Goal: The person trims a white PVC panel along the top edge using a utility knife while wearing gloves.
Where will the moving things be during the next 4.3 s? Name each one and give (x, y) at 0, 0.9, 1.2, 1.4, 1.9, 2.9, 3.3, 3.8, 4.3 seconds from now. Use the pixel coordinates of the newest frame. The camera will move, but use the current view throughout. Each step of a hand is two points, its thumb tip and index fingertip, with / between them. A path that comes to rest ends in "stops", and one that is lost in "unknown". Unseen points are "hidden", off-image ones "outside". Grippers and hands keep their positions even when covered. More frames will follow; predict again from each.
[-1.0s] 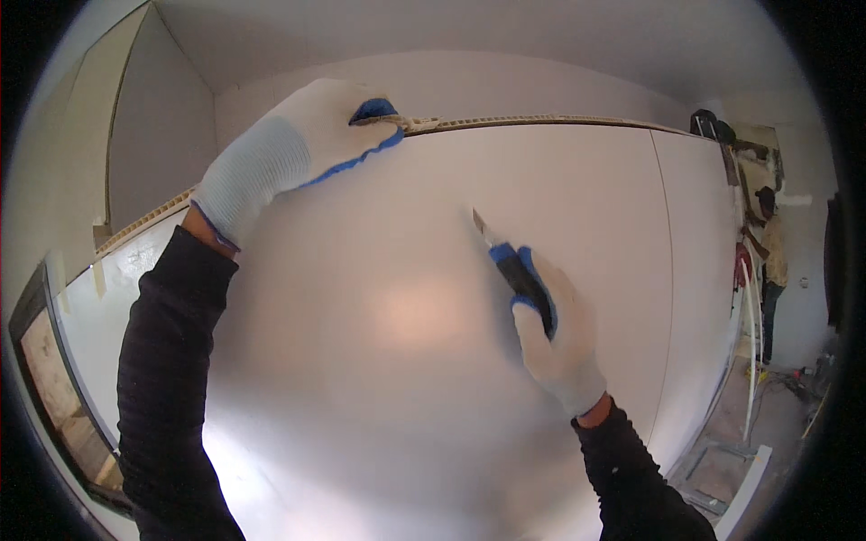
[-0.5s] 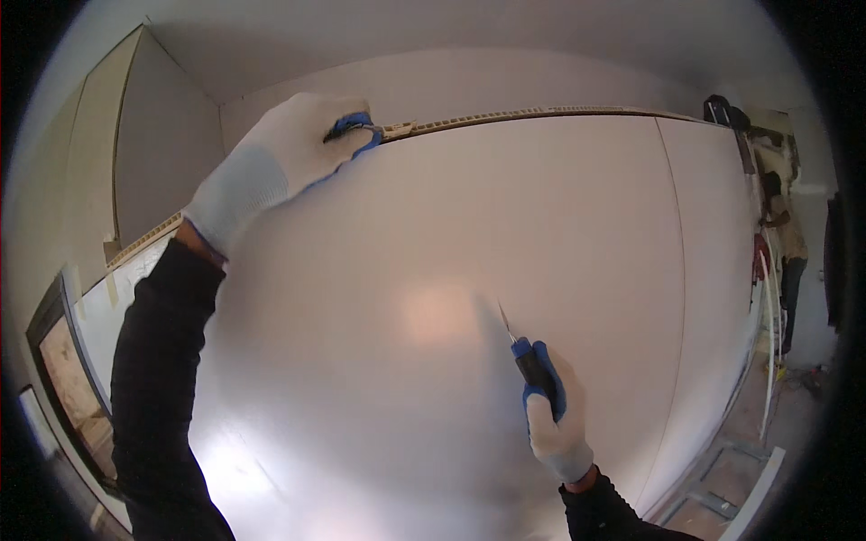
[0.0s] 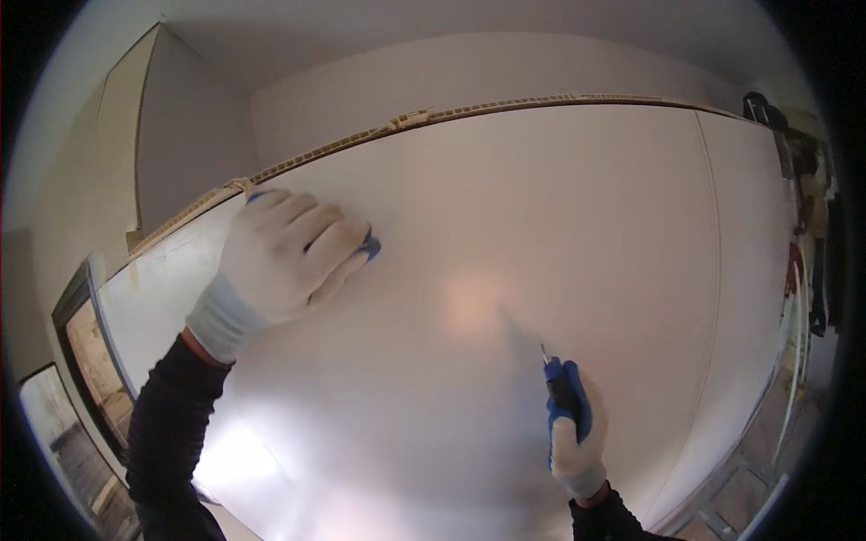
blue and black utility knife: (559, 385) (593, 374) (594, 374) (595, 374) (597, 374) (513, 238) (491, 191) (476, 187) (473, 185)
thin beige ribbed PVC strip: hidden (273, 230) (286, 224) (291, 170) (307, 154) (449, 438) hidden hidden hidden
left hand: (351, 251)/(345, 230) (223, 187)/(226, 167) (229, 187)/(236, 168) (236, 174)/(234, 165) (234, 181)/(238, 165) (357, 250)/(367, 216) (387, 126)/(389, 107) (382, 124)/(378, 106) (390, 119)/(381, 102)
right hand: (561, 415)/(564, 368) (607, 408)/(600, 361) (609, 409)/(604, 361) (608, 410)/(602, 362) (613, 405)/(607, 359) (528, 259)/(512, 212) (514, 199)/(502, 166) (496, 189)/(483, 163) (491, 190)/(489, 157)

